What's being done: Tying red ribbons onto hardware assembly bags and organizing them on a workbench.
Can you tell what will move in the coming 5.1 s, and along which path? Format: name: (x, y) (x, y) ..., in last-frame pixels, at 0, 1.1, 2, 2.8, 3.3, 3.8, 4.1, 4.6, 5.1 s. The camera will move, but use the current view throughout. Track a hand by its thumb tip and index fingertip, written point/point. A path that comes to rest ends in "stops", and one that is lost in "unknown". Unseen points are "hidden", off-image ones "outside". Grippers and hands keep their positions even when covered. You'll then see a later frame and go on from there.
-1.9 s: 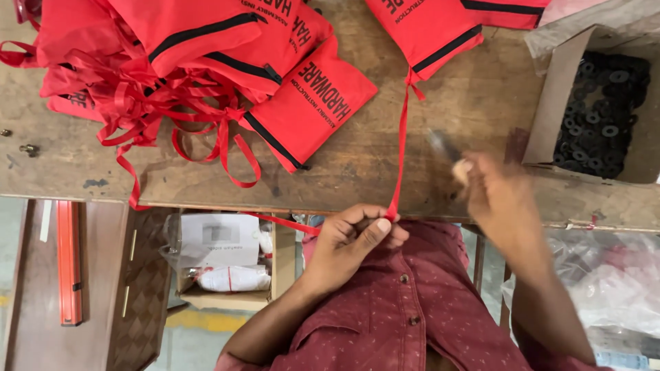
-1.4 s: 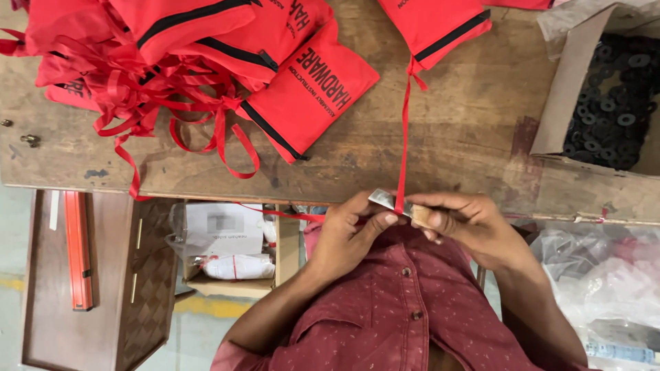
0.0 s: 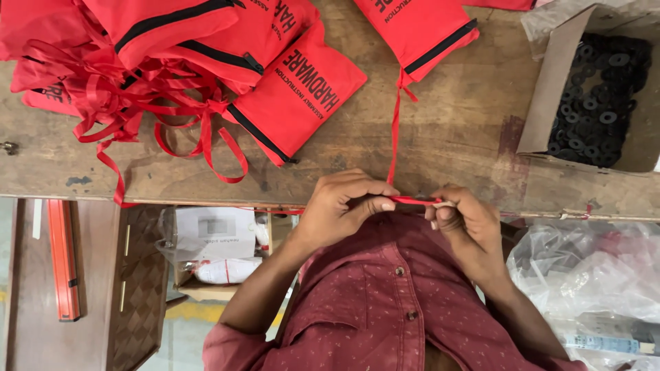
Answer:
red HARDWARE zip bag: (417, 23) (417, 23) outside (312, 59) stops
small knife with wooden handle: (428, 202) (524, 174) (476, 96) stops
long red ribbon: (397, 198) (390, 173) (373, 195) (391, 170) (400, 176) (395, 169) (397, 143) (416, 180) (449, 199)
left hand: (395, 211)/(396, 191) (383, 182)/(375, 175) (378, 216)/(371, 157) (390, 200)/(394, 170) (395, 215)/(401, 190) (397, 214)/(400, 195) (400, 195)/(406, 171) (410, 196)/(412, 184) (432, 207)/(438, 198)
right hand: (435, 210)/(428, 204) (526, 190)/(524, 182) outside outside unknown

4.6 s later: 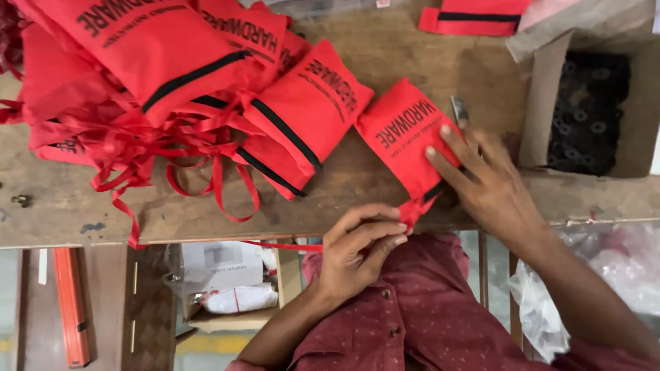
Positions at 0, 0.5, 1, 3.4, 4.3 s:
red HARDWARE zip bag: (407, 137) (415, 134) (415, 134) (415, 134) (393, 140)
long red ribbon: (406, 222) (440, 236) (379, 259) hidden (394, 251)
left hand: (402, 237)/(402, 226) (424, 245)/(428, 238) (416, 245)/(412, 233) (372, 223)/(379, 217) (382, 212)/(381, 192)
right hand: (463, 177)/(430, 147) (434, 235)/(427, 225) (443, 227)/(429, 226) (443, 251)/(435, 238) (434, 232)/(433, 225)

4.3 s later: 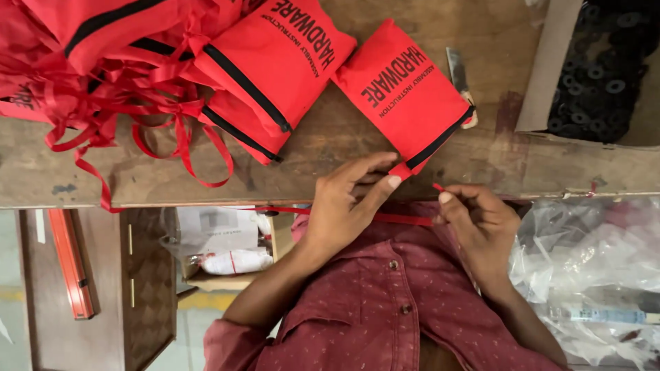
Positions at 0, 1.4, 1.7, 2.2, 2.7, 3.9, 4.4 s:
long red ribbon: (402, 220) (410, 203) (411, 204) (411, 204) (412, 204) (411, 224) (405, 223)
left hand: (390, 176)/(389, 153) (415, 192)/(420, 172) (414, 190)/(418, 172) (417, 180)/(416, 170) (417, 180)/(416, 169) (415, 183)/(417, 167) (413, 185)/(417, 169)
right hand: (447, 199)/(446, 192) (449, 157)/(441, 148) (448, 157)/(440, 148) (446, 157)/(438, 148) (446, 157)/(438, 149) (440, 199)/(443, 188) (423, 198)/(427, 185)

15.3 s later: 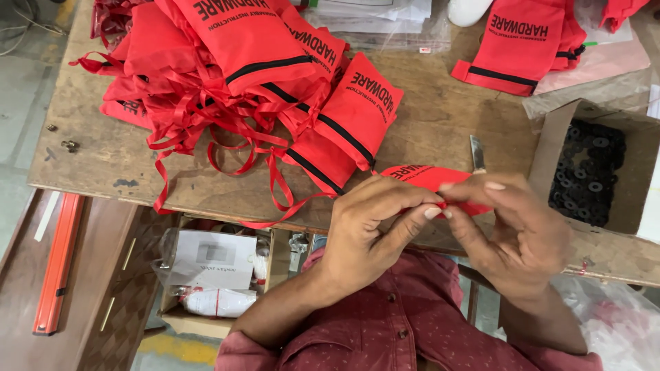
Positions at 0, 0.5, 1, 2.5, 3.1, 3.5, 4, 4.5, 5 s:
red HARDWARE zip bag: (431, 183) (434, 184) (424, 183) (458, 184) (456, 187) (515, 65) (473, 76) stops
small knife with wooden handle: (477, 162) (477, 162) (477, 162) (477, 162) (477, 162) (477, 162) (479, 160) (425, 214) (424, 243)
long red ribbon: (431, 209) (396, 217) (434, 201) (399, 210) (410, 219) (441, 212) (401, 225) (405, 230) (417, 238)
left hand: (434, 212)/(432, 199) (432, 212)/(426, 201) (436, 213)/(425, 202) (438, 202)/(435, 195) (451, 217)/(451, 206) (434, 222)/(432, 211) (397, 232)/(398, 224) (397, 235)/(407, 236) (407, 248)/(406, 226)
right hand: (449, 212)/(494, 178) (444, 207)/(454, 205) (445, 202)/(452, 192) (473, 216)/(479, 215) (465, 234)/(466, 214) (545, 105)/(544, 72) (476, 184)/(490, 178) (434, 229)/(437, 217) (423, 255)/(425, 234)

